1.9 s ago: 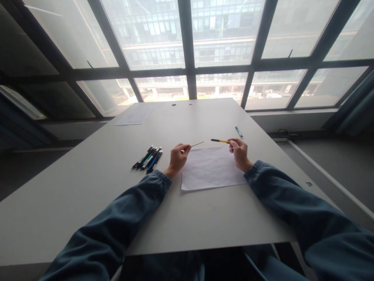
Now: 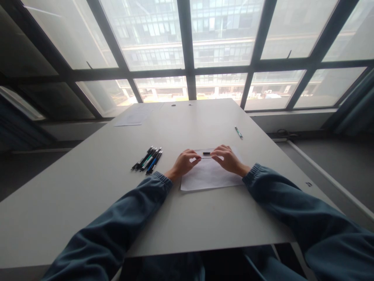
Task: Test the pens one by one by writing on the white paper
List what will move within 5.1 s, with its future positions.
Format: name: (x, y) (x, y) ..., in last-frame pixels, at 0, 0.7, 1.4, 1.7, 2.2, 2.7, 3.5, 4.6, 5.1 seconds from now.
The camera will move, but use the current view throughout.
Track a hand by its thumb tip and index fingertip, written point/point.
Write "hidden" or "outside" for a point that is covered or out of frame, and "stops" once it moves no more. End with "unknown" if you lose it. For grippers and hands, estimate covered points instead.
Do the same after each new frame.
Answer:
left hand: (201, 159)/(202, 159) (199, 157)/(199, 158) (199, 160)/(200, 160) (194, 153)/(197, 151) (195, 155)/(197, 155) (194, 156)/(197, 149) (193, 153)/(196, 153) (199, 161)/(200, 163) (198, 155)/(199, 154)
right hand: (213, 156)/(211, 157) (217, 155)/(216, 158) (215, 159)/(215, 161) (214, 156)/(215, 160) (215, 152)/(219, 160) (216, 151)/(219, 159) (219, 149)/(219, 155) (216, 159)/(215, 162) (216, 155)/(215, 157)

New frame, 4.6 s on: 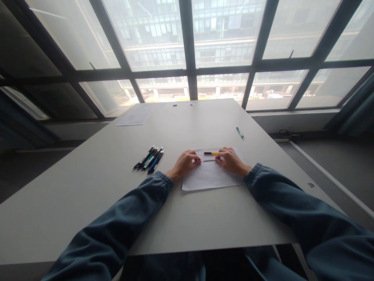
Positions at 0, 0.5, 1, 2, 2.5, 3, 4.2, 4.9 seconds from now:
thin pen refill: (209, 161) (207, 156) (208, 156) (208, 160) (207, 160) (204, 150) (208, 153) (208, 157)
left hand: (200, 161)/(201, 163) (199, 155)/(200, 154) (203, 157)/(203, 158) (205, 161)/(206, 158) (207, 166)/(209, 156) (199, 156)/(196, 151) (202, 155)/(203, 153) (204, 157)/(205, 155)

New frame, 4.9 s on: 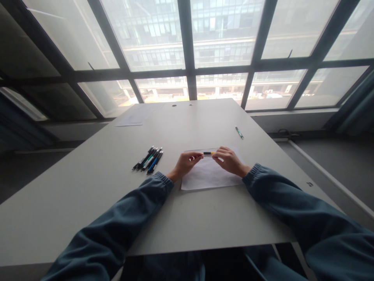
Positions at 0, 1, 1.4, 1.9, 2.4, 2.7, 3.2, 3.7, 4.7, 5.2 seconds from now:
yellow and black pen: (214, 154) (214, 154) (214, 154) (214, 154) (214, 154) (215, 156) (220, 147) (217, 149) (212, 155) (212, 155)
thin pen refill: (207, 157) (208, 157) (207, 160) (207, 157) (207, 156) (205, 154) (199, 147) (201, 151) hidden hidden
left hand: (203, 157)/(204, 155) (204, 158)/(204, 156) (205, 161)/(205, 160) (202, 158)/(203, 159) (200, 156)/(201, 158) (200, 155)/(201, 157) (194, 149)/(194, 151) (197, 152)/(198, 154) (201, 157)/(201, 153) (200, 154)/(201, 154)
right hand: (214, 158)/(213, 160) (214, 158)/(213, 161) (212, 161)/(212, 163) (214, 156)/(210, 155) (216, 157)/(214, 156) (217, 156)/(215, 154) (222, 148)/(219, 149) (219, 150)/(216, 151) (213, 156)/(211, 157) (214, 155)/(212, 156)

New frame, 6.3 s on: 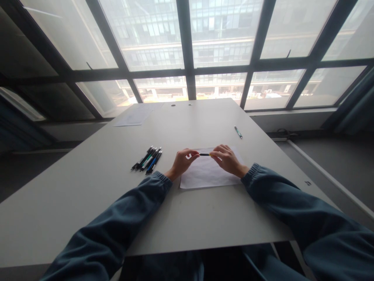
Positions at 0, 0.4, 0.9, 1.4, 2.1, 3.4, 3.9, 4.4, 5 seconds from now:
left hand: (200, 155)/(199, 154) (201, 156)/(200, 150) (197, 152)/(194, 162) (200, 155)/(199, 156) (202, 159)/(201, 149) (202, 158)/(200, 152) (196, 151)/(195, 163) (200, 154)/(197, 163) (202, 158)/(200, 156)

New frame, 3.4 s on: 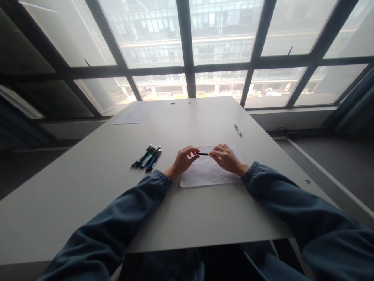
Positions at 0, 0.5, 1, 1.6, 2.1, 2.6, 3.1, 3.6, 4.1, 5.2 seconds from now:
yellow and black pen: (210, 155) (210, 155) (210, 155) (210, 154) (210, 155) (210, 154) (210, 155) (210, 156) (207, 146) (226, 151)
left hand: (201, 156)/(200, 151) (196, 149)/(195, 161) (200, 153)/(197, 161) (202, 156)/(200, 154) (198, 152)/(196, 162) (201, 155)/(199, 156) (200, 154)/(198, 157) (201, 157)/(199, 161) (195, 149)/(195, 157) (196, 151)/(199, 159)
right hand: (211, 156)/(210, 157) (211, 156)/(209, 157) (211, 156)/(209, 157) (211, 156)/(209, 156) (211, 156)/(209, 156) (212, 156)/(209, 156) (211, 156)/(209, 156) (211, 155)/(211, 157) (218, 142)/(218, 140) (234, 134)/(233, 146)

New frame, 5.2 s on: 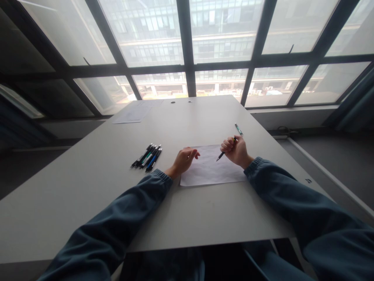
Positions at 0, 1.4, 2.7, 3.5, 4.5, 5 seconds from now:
yellow and black pen: (227, 149) (225, 146) (227, 146) (211, 149) (203, 149) (208, 142)
left hand: (197, 150)/(199, 158) (204, 165)/(207, 156) (204, 164)/(206, 155) (200, 152)/(202, 151) (191, 145)/(194, 143) (191, 145)/(191, 138)
right hand: (235, 132)/(234, 144) (214, 149)/(219, 153) (214, 147)/(219, 150) (218, 144)/(211, 146) (212, 152)/(209, 150) (217, 146)/(214, 147)

